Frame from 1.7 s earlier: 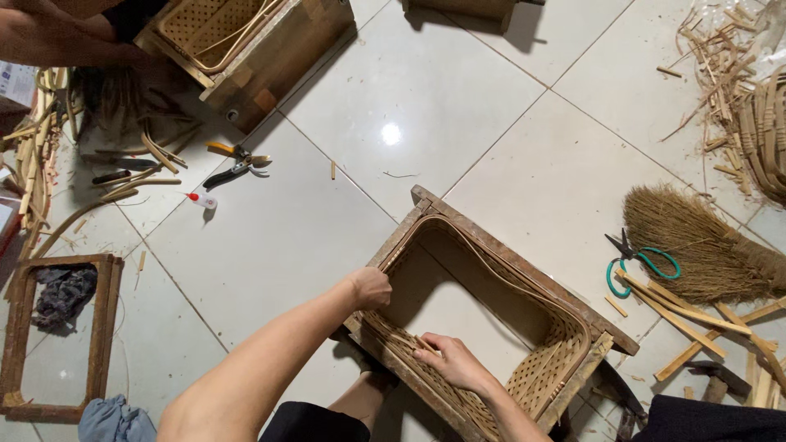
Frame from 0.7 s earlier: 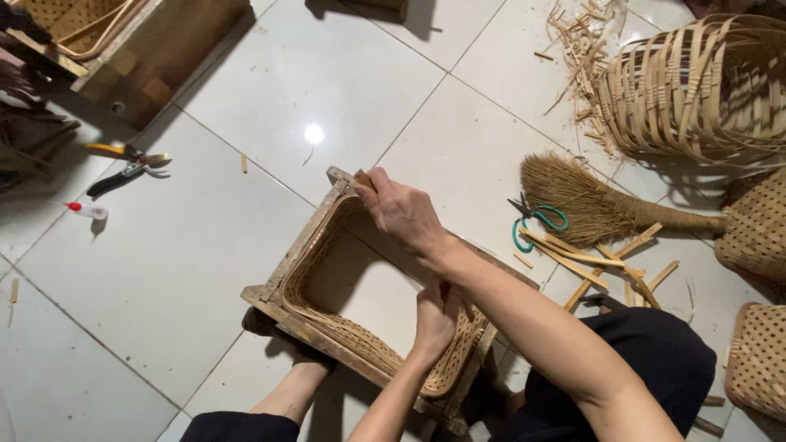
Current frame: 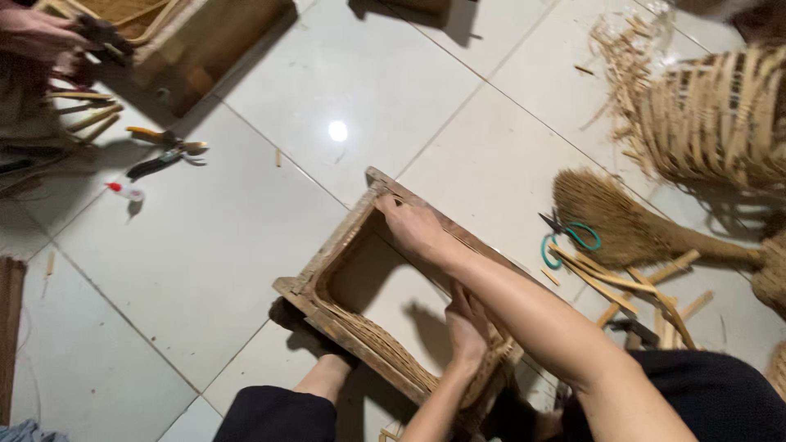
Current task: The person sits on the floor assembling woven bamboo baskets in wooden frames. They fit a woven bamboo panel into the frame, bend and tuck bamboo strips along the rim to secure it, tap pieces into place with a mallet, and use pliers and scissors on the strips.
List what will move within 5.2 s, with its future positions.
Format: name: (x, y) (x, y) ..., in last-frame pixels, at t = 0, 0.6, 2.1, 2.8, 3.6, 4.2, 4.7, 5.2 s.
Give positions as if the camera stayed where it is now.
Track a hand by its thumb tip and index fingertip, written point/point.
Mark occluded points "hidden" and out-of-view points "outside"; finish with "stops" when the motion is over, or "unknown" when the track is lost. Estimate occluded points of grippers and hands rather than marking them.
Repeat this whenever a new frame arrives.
wooden frame with woven basket: (403, 301) (403, 301) (403, 301) (403, 301) (403, 301) (403, 301) (403, 301) (415, 281)
long bamboo strip: hidden hidden (653, 323) (457, 286) (419, 288) (402, 295) (403, 272) (431, 259)
left hand: (471, 290)/(475, 279) (467, 284)/(480, 286) (431, 383)/(437, 378) (486, 341)/(479, 311) (485, 333)/(483, 319) (458, 318)/(454, 313) (451, 293)/(447, 282) outside
right hand: (392, 214)/(387, 199) (375, 219)/(380, 219) (613, 331)/(597, 320) (418, 232)/(410, 220) (384, 247)/(394, 241) (366, 258)/(364, 249) (417, 268)/(408, 248) (440, 398)/(433, 359)

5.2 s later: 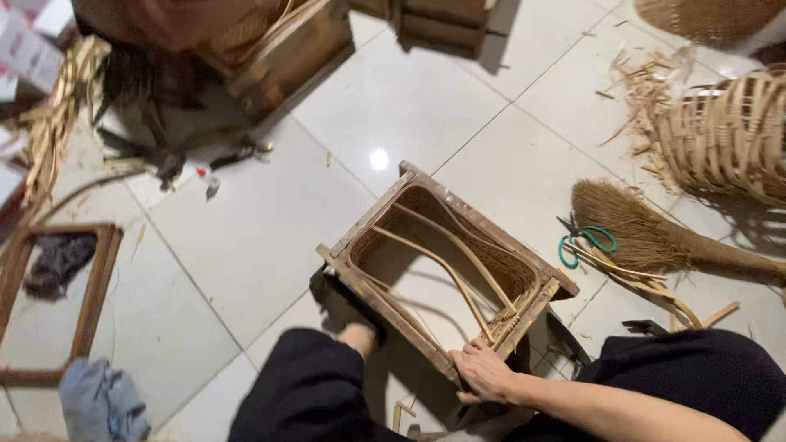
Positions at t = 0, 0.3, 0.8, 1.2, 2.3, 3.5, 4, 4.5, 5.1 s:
wooden frame with woven basket: (442, 276) (436, 248) (455, 242) (431, 282) (452, 281) (449, 286) (458, 277) (466, 273) (466, 274)
hammer: (646, 328) (646, 328) (646, 328) (646, 328) (692, 319) (571, 229) (454, 189) (390, 191) (424, 257)
left hand: (457, 426)/(496, 362) (368, 405)/(395, 327) (415, 316)/(428, 264) (412, 362)/(418, 316) (460, 368)/(459, 326) (463, 371)/(463, 333) (469, 365)/(468, 323) (478, 361)/(476, 325) (482, 355)/(479, 322)
right hand: (461, 396)/(456, 357) (467, 353)/(462, 316) (567, 255)/(569, 240) (577, 367)/(576, 361) (664, 338)/(673, 336) (562, 263)/(566, 247) (459, 221)/(457, 203) (407, 222)/(398, 203) (421, 295)/(401, 278)

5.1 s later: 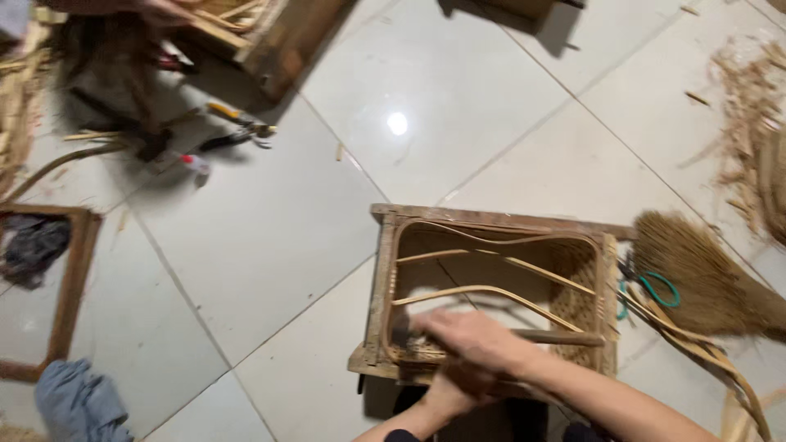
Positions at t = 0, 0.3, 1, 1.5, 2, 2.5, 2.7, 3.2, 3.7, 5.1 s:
wooden frame with woven basket: (494, 301) (482, 314) (470, 322) (468, 320) (468, 318) (475, 319) (475, 319) (477, 317) (473, 315) (468, 318)
hammer: (461, 334) (676, 330) (702, 419) stops
short bamboo strip: hidden hidden (684, 347) (685, 322) (548, 333) (536, 335) (534, 334) (536, 336) (526, 342) (532, 325)
curved bamboo strip: hidden hidden hidden hidden (699, 350) (699, 350) (699, 350) (699, 350) (699, 350) (664, 325)
left hand: (501, 392)/(502, 355) (498, 417)/(499, 374) (489, 422)/(488, 384) (490, 424)/(487, 385) (498, 421)/(486, 391) (515, 392)/(492, 360) (508, 272)/(503, 251) (508, 252)/(504, 241) (507, 250)/(504, 243) (462, 416)/(458, 375)
right hand: (443, 338)/(420, 316) (644, 337)/(648, 318) (631, 342)/(644, 331) (638, 273)/(638, 262) (558, 250)/(541, 259) (542, 254)/(534, 262) (534, 256)/(532, 263) (523, 265)/(531, 265) (513, 269)/(520, 262) (674, 247)/(670, 250)

